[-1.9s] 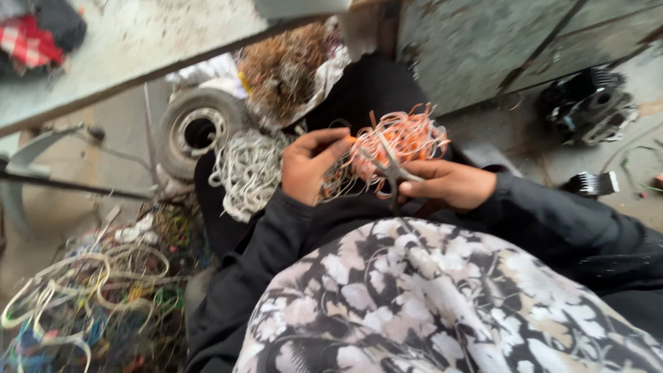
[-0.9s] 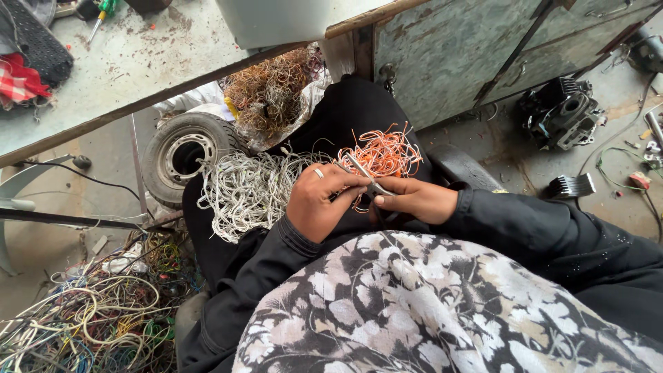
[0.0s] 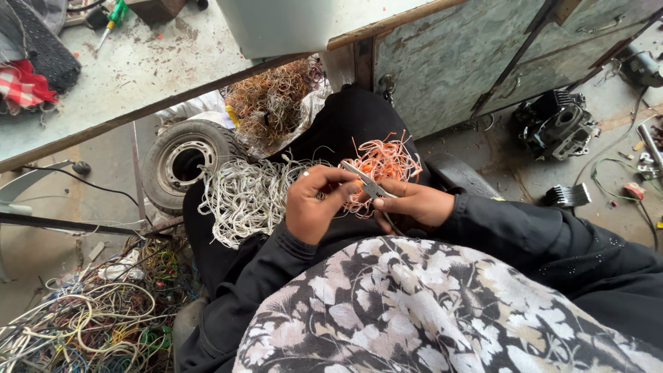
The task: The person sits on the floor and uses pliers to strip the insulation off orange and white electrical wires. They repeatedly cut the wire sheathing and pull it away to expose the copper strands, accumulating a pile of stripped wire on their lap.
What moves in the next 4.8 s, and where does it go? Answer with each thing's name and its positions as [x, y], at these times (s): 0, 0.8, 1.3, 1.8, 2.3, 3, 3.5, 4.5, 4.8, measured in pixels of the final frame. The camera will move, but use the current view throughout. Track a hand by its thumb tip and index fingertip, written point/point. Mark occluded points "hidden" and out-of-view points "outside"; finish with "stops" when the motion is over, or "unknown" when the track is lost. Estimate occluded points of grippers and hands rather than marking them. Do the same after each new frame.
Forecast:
metal needle-nose pliers: [371, 188] [382, 172] [388, 164] [380, 166] [380, 166] [384, 157] [380, 168] [365, 222] [356, 225]
orange and white wire bundle: [381, 169] [364, 172] [351, 176] [363, 168] [371, 171] [381, 180] [391, 172] [380, 175] [380, 175]
left hand: [352, 186]/[351, 177] [293, 169]/[295, 166] [330, 182]/[327, 177] [349, 195]/[339, 185] [347, 189]/[340, 186] [363, 165]/[361, 164] [362, 192]/[353, 161] [248, 181]/[309, 129] [285, 197]/[332, 143]
right hand: [376, 200]/[370, 206] [392, 184]/[380, 178] [400, 176]/[382, 168] [392, 179]/[375, 169] [390, 179]/[375, 171] [395, 171]/[380, 162] [389, 182]/[373, 175] [380, 230]/[352, 210] [380, 234]/[355, 216]

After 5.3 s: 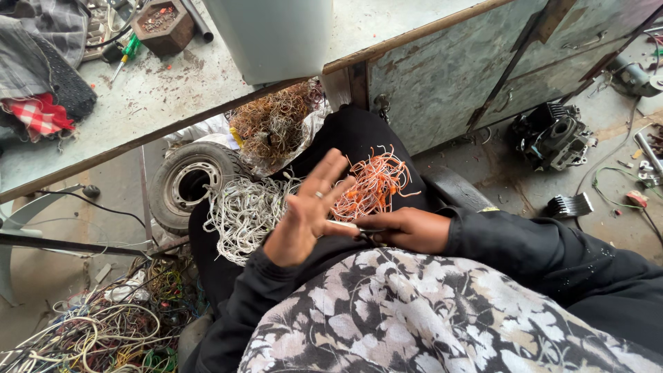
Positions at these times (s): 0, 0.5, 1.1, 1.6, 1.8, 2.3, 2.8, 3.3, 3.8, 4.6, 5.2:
metal needle-nose pliers: [360, 231] [358, 230] [359, 239] [356, 239] [356, 239] [356, 241] [356, 244] [360, 257] [378, 281] [404, 153] [378, 205]
left hand: [289, 201]/[333, 155] [289, 193]/[320, 150] [318, 211]/[352, 173] [289, 184]/[356, 174] [267, 185]/[335, 167] [305, 316]/[395, 295] [238, 201]/[314, 171] [218, 211]/[371, 189] [294, 224]/[433, 253] [332, 194]/[331, 176] [342, 183]/[340, 175]
right hand: [379, 239]/[356, 223] [379, 239]/[357, 222] [383, 244]/[356, 232] [379, 247]/[358, 237] [378, 247]/[354, 238] [394, 267]/[362, 265] [382, 253]/[355, 250] [387, 261]/[345, 237] [392, 264]/[364, 259] [416, 174]/[387, 163] [400, 212]/[380, 209]

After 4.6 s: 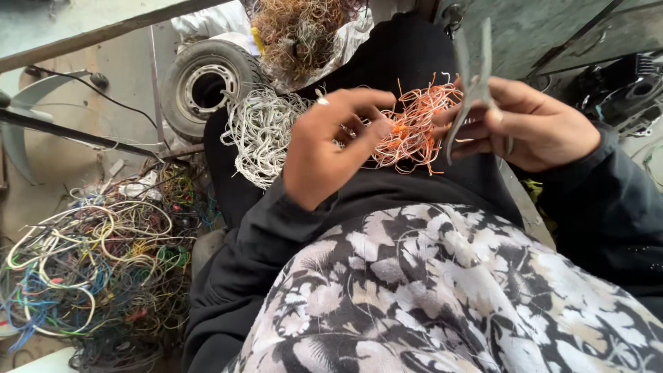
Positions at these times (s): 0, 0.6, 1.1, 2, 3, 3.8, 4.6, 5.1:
metal needle-nose pliers: [478, 91] [418, 152] [426, 144] [419, 139] [424, 134] [421, 142] [422, 130] [453, 103]
orange and white wire bundle: [414, 126] [427, 119] [421, 118] [428, 113] [429, 112] [431, 112] [432, 114] [412, 124]
left hand: [381, 129]/[383, 105] [386, 118]/[384, 109] [394, 120]/[392, 106] [410, 145]/[412, 127] [408, 138]/[409, 126] [410, 143]/[413, 130] [408, 138]/[413, 127] [342, 135]/[346, 124]
right hand: [486, 119]/[450, 101] [443, 164]/[418, 156] [442, 158]/[420, 148] [429, 156]/[411, 145] [424, 158]/[410, 143] [426, 162]/[408, 144] [421, 151]/[417, 155] [452, 122]/[427, 114]

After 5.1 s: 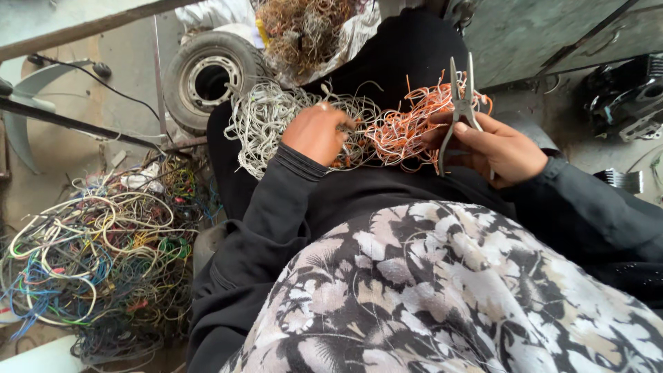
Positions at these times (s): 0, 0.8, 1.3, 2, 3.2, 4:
metal needle-nose pliers: [462, 107] [495, 89] [488, 92] [472, 101] [462, 108] [457, 112]
orange and white wire bundle: [420, 126] [431, 132] [419, 134] [433, 134] [428, 143] [424, 134]
left hand: [348, 136]/[353, 124] [404, 126]/[415, 111] [384, 118]/[387, 118] [401, 124]/[400, 111] [404, 149]/[407, 141] [395, 121]/[394, 112]
right hand: [461, 125]/[435, 117] [488, 109]/[461, 98] [483, 109]/[458, 97] [466, 119]/[444, 107] [458, 127]/[437, 116] [455, 133]/[436, 110]

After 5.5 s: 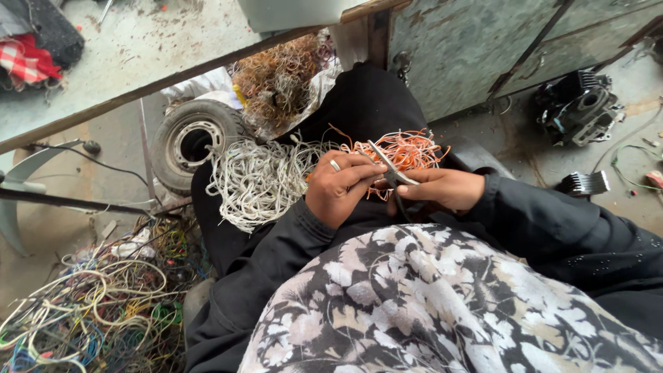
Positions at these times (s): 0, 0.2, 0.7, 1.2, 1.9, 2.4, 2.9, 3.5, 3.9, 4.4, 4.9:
metal needle-nose pliers: [394, 174] [394, 173] [396, 158] [413, 145] [392, 173] [401, 163] [391, 169] [387, 165] [378, 181] [399, 160] [402, 175]
orange and white wire bundle: [400, 157] [402, 158] [394, 163] [385, 158] [406, 159] [405, 164] [405, 167] [406, 164] [398, 162] [386, 171] [397, 167]
left hand: [374, 177]/[381, 166] [376, 178]/[382, 167] [361, 158]/[360, 150] [327, 160]/[324, 154] [364, 166]/[362, 154] [362, 174]/[373, 157] [368, 170]/[366, 141] [367, 168]/[361, 151] [356, 167]/[354, 145] [356, 153]/[356, 141] [355, 147]/[356, 135]
right hand: [403, 189]/[379, 188] [398, 188]/[378, 186] [395, 173]/[405, 187] [416, 158]/[396, 153] [397, 189]/[374, 179] [400, 180]/[376, 162] [395, 188]/[380, 164] [390, 189]/[375, 158] [387, 197]/[359, 167] [410, 187]/[395, 170] [410, 194]/[396, 184]

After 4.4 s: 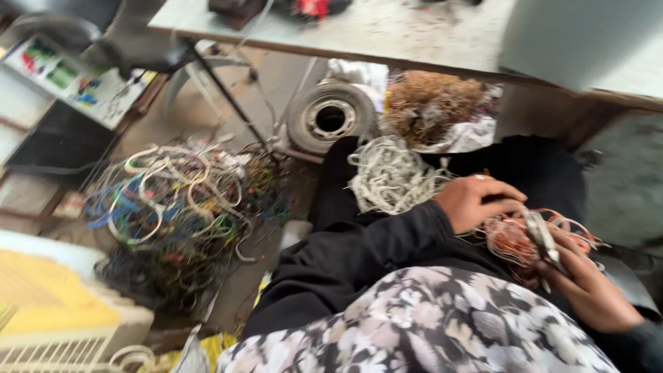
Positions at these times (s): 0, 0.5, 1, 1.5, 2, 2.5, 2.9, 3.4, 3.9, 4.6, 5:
metal needle-nose pliers: [543, 238] [537, 253] [522, 239] [515, 243] [527, 233] [545, 232] [544, 225] [551, 225] [536, 223] [528, 227] [533, 224]
orange and white wire bundle: [528, 240] [544, 243] [567, 240] [563, 246] [557, 241] [524, 233] [528, 236] [538, 225] [534, 232] stops
left hand: [515, 208]/[520, 197] [521, 202]/[527, 193] [529, 225]/[537, 214] [528, 242]/[540, 232] [523, 228]/[526, 220] [449, 217]/[453, 208] [494, 236]/[503, 204] [502, 210]/[511, 192] [496, 225]/[516, 201] [498, 222]/[503, 217] [496, 208]/[499, 206]
right hand: [540, 269]/[531, 244] [538, 275]/[523, 257] [520, 257]/[505, 249] [510, 257]/[498, 254] [518, 246]/[509, 261] [542, 240]/[519, 230] [534, 238]/[517, 217] [539, 235]/[528, 210] [526, 238]/[513, 215] [520, 244]/[508, 218] [524, 240]/[512, 215]

